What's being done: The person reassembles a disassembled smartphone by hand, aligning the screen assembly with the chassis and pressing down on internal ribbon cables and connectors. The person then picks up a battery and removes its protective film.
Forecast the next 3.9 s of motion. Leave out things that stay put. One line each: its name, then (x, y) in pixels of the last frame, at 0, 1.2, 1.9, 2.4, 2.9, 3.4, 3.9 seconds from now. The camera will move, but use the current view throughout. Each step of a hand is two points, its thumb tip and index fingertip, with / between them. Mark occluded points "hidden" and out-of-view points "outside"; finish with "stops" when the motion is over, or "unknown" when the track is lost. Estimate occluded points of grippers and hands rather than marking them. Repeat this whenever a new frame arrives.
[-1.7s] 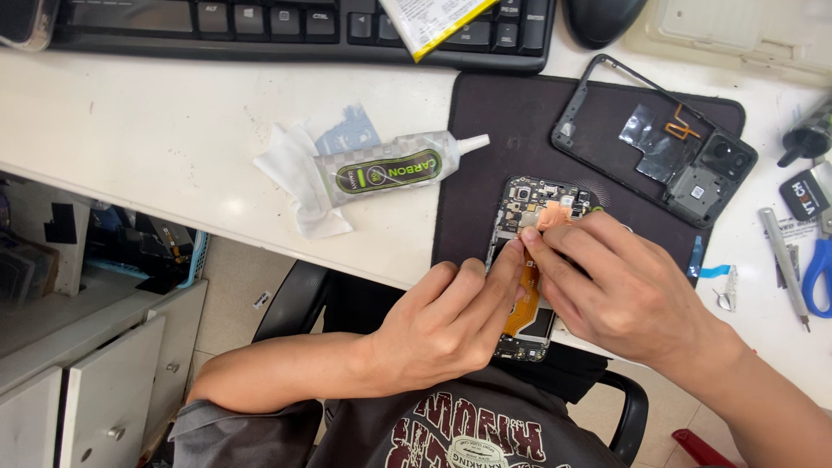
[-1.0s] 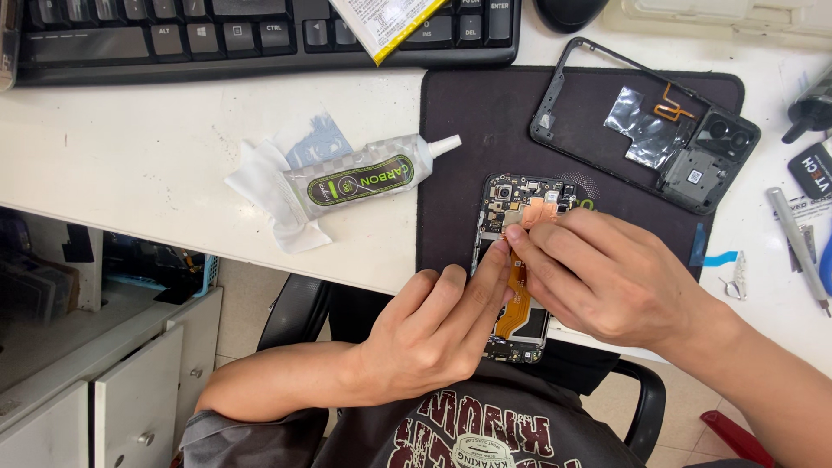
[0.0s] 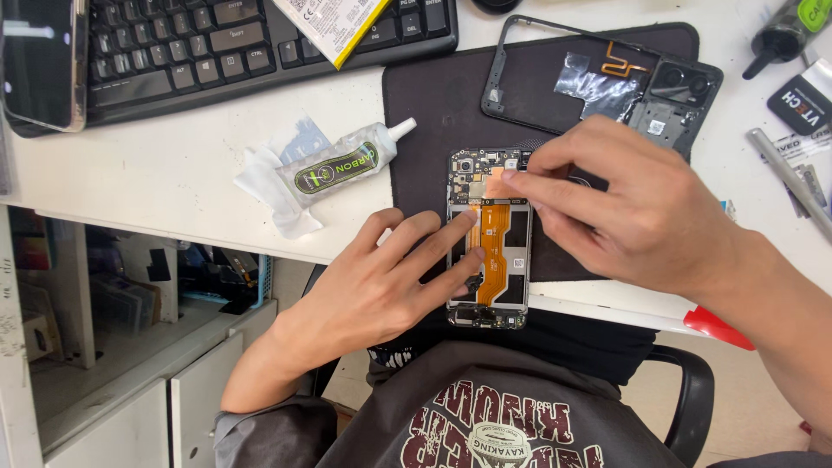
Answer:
opened smartphone chassis with orange ribbon cable: (490, 239) (504, 247) (539, 253) (533, 230) stops
silver Carbon glue tube with white nozzle: (338, 168) (338, 168) (338, 168) (338, 168) (338, 168) (338, 168) (354, 156)
red plastic film: (718, 326) (718, 326) (718, 326) (718, 326) (718, 326) (718, 326) (756, 324)
curved metal tweezers: hidden (758, 225) (778, 209) stops
left hand: (438, 284)/(469, 250) (520, 313)/(479, 267) (470, 286)/(535, 187) (485, 281)/(492, 201) (471, 271)/(472, 190) (447, 258)/(429, 183) (384, 183)/(364, 115)
right hand: (542, 202)/(501, 181) (736, 226)/(749, 195) (614, 308)/(645, 236) (616, 291)/(628, 222) (737, 211)/(763, 178) (763, 194)/(788, 168) (711, 349)/(754, 283)

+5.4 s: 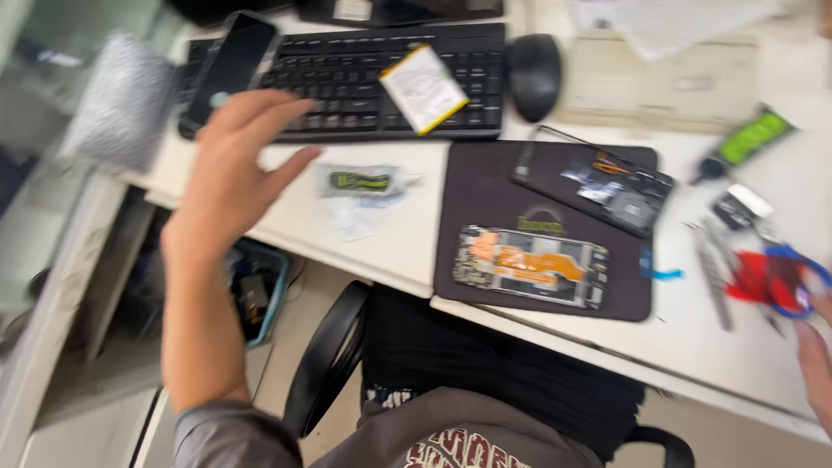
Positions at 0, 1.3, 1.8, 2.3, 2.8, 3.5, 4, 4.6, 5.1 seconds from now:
white and silver battery with yellow edges: (424, 88) (410, 91) (423, 84) (438, 130) (439, 140) (438, 249) (480, 319) (495, 342) (499, 343)
left hand: (322, 153)/(312, 104) (423, 131)/(375, 32) (430, 131)/(400, 8) (427, 102)/(416, 48) (422, 134)/(391, 114) (424, 240)/(450, 187) (470, 271)/(520, 297) (498, 283)/(547, 345) (508, 291)/(536, 346)
right hand: (779, 317)/(789, 295) (733, 282)/(746, 258) (726, 290)/(743, 264) (666, 283)/(679, 250) (479, 166)/(499, 136) (442, 264)/(442, 253) (516, 319)/(494, 288) (555, 344)/(529, 307) (543, 359)/(517, 323)

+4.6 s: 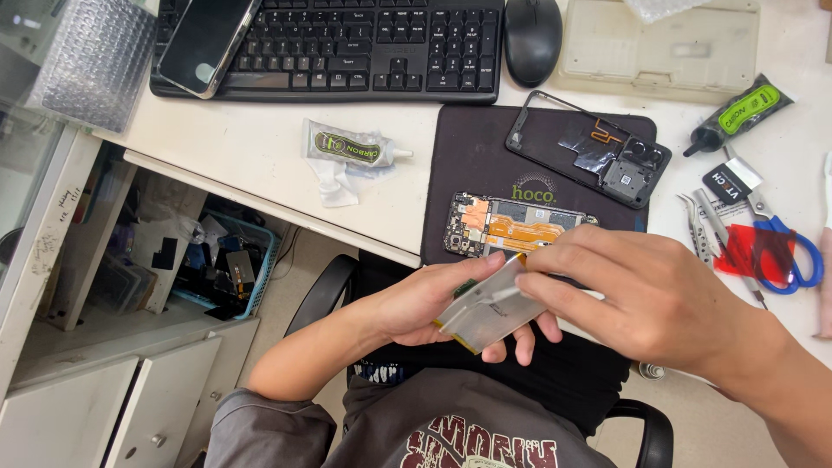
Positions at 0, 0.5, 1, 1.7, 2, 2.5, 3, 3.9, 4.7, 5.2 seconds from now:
white and silver battery with yellow edges: (494, 306) (497, 307) (503, 302) (502, 299) (509, 307) (508, 314) (497, 313) (510, 311) stops
left hand: (498, 247)/(545, 309) (507, 257)/(534, 312) (511, 258)/(538, 311) (496, 244)/(536, 307) (501, 316)/(542, 321) (494, 340)/(533, 326) (491, 306)/(533, 316) (502, 314)/(546, 299) (515, 298)/(537, 310) (514, 305)/(528, 310)
right hand: (554, 306)/(529, 268) (542, 321)/(517, 285) (549, 344)/(531, 307) (569, 341)/(545, 304) (556, 334)/(528, 290) (549, 350)/(522, 303) (539, 350)/(521, 318) (550, 320)/(550, 294) (567, 334)/(547, 306) (550, 334)/(550, 320)

